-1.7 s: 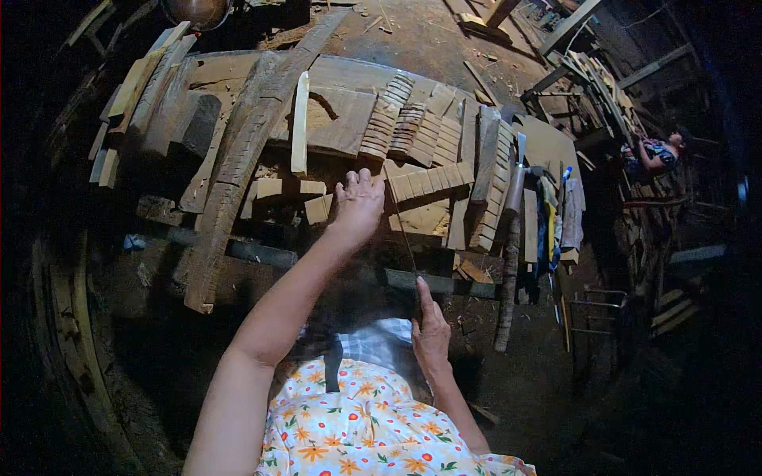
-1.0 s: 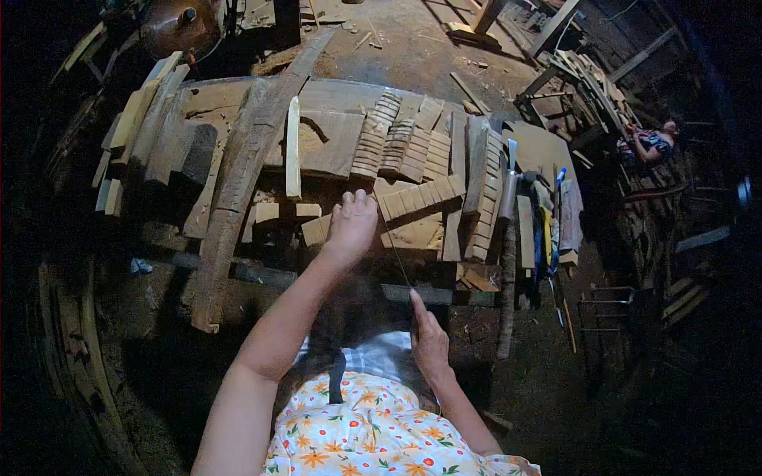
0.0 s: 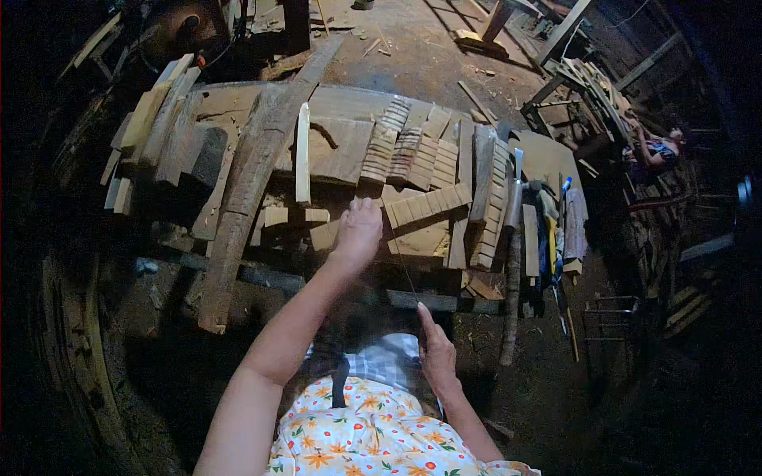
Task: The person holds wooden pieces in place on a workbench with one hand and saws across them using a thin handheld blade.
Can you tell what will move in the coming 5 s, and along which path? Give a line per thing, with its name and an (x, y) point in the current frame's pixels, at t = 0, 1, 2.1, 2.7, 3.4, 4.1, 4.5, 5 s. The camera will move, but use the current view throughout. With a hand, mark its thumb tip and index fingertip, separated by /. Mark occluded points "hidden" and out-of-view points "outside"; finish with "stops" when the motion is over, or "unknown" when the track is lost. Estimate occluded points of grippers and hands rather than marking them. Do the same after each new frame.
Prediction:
thin hand saw: (405, 268) (404, 258) (401, 275) (392, 272) (394, 260) (391, 250) (430, 320) (400, 266)
right hand: (425, 341)/(423, 304) (424, 333)/(421, 294) (420, 345)/(420, 310) (412, 343)/(411, 307) (418, 338)/(413, 298) (413, 325)/(409, 283) (437, 384)/(443, 354) (417, 340)/(418, 303)

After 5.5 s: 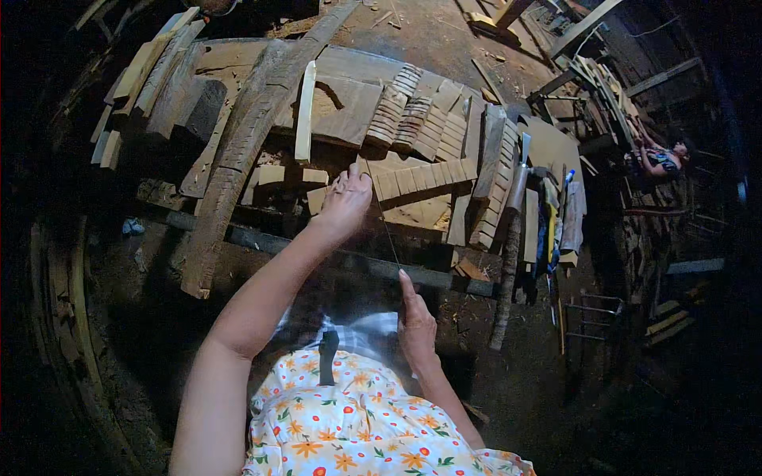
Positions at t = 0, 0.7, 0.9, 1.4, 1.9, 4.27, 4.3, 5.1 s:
thin hand saw: (388, 234) (381, 216) (391, 236) (386, 226) (385, 217) (383, 242) (382, 239) (381, 234)
right hand: (408, 316)/(405, 273) (405, 301)/(399, 257) (408, 315)/(408, 274) (405, 304)/(402, 265) (405, 298)/(406, 255) (400, 321)/(399, 283) stops

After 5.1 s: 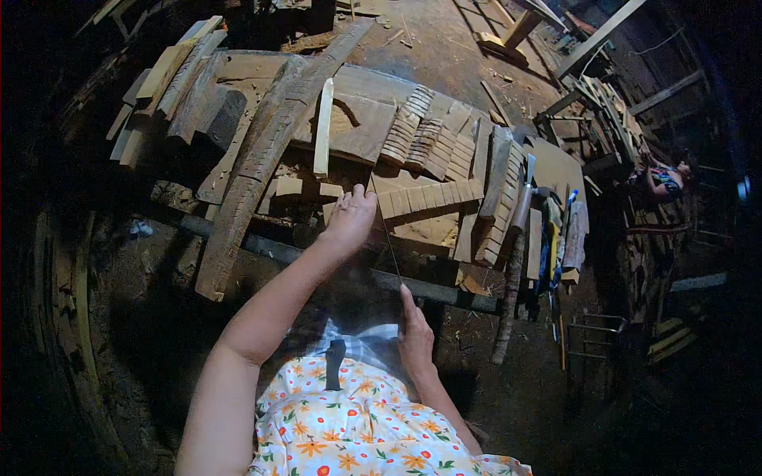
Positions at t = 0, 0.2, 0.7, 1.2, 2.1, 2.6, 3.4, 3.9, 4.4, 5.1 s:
thin hand saw: (391, 248) (389, 252) (390, 254) (392, 257) (391, 241) (386, 231) (393, 262) (413, 264) (385, 257) (384, 251)
left hand: (365, 221)/(365, 202) (363, 219)/(364, 201) (362, 219)/(363, 201) (362, 220)/(363, 201) (361, 214)/(364, 204) (362, 220)/(363, 202) (363, 222)/(364, 204) (362, 219)/(359, 185) (356, 225)/(357, 202) (355, 223)/(355, 205)
right hand: (407, 330)/(406, 290) (407, 332)/(406, 293) (406, 332)/(406, 293) (408, 336)/(407, 296) (406, 320)/(409, 281) (405, 309)/(403, 270) (405, 334)/(409, 299) (413, 345)/(422, 314) (400, 331)/(401, 300) (403, 326)/(400, 291)

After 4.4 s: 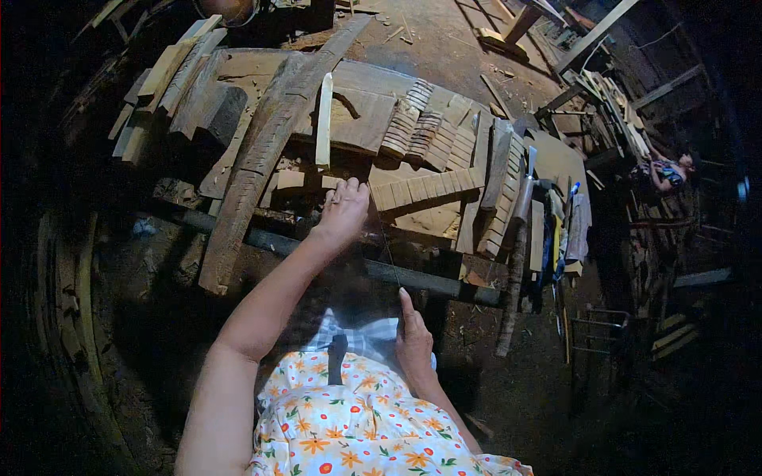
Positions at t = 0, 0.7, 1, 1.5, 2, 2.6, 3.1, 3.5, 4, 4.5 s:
thin hand saw: (388, 250) (388, 244) (384, 235) (383, 241) (379, 230) stops
right hand: (404, 325)/(405, 293) (407, 320)/(404, 284) (402, 311)/(400, 272) (403, 317)/(401, 279) (396, 302)/(396, 264) (395, 309)/(394, 271) (388, 310)/(391, 270) (387, 310)/(395, 270) (392, 311)/(393, 271) (393, 312)/(393, 274)

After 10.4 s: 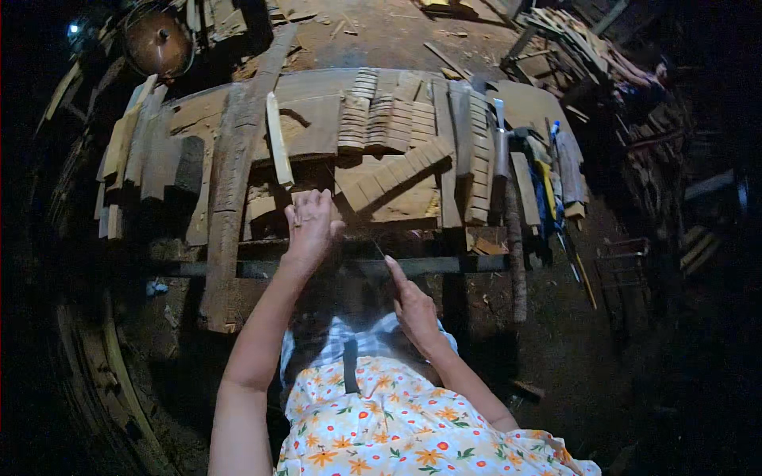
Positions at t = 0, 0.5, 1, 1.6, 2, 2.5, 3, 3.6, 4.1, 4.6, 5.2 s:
thin hand saw: (363, 227) (386, 217) (375, 242) (369, 244) (365, 238) (366, 232) (363, 232) (374, 238) (371, 237) (372, 230) (375, 227)
right hand: (397, 302)/(390, 258) (415, 300)/(409, 259) (414, 310)/(402, 275) (409, 314)/(394, 274) (405, 307)/(392, 268) (407, 307)/(389, 266) (404, 307)/(389, 266) (417, 310)/(404, 269) (416, 309)/(398, 269) (407, 305)/(401, 257) (413, 295)/(401, 257)

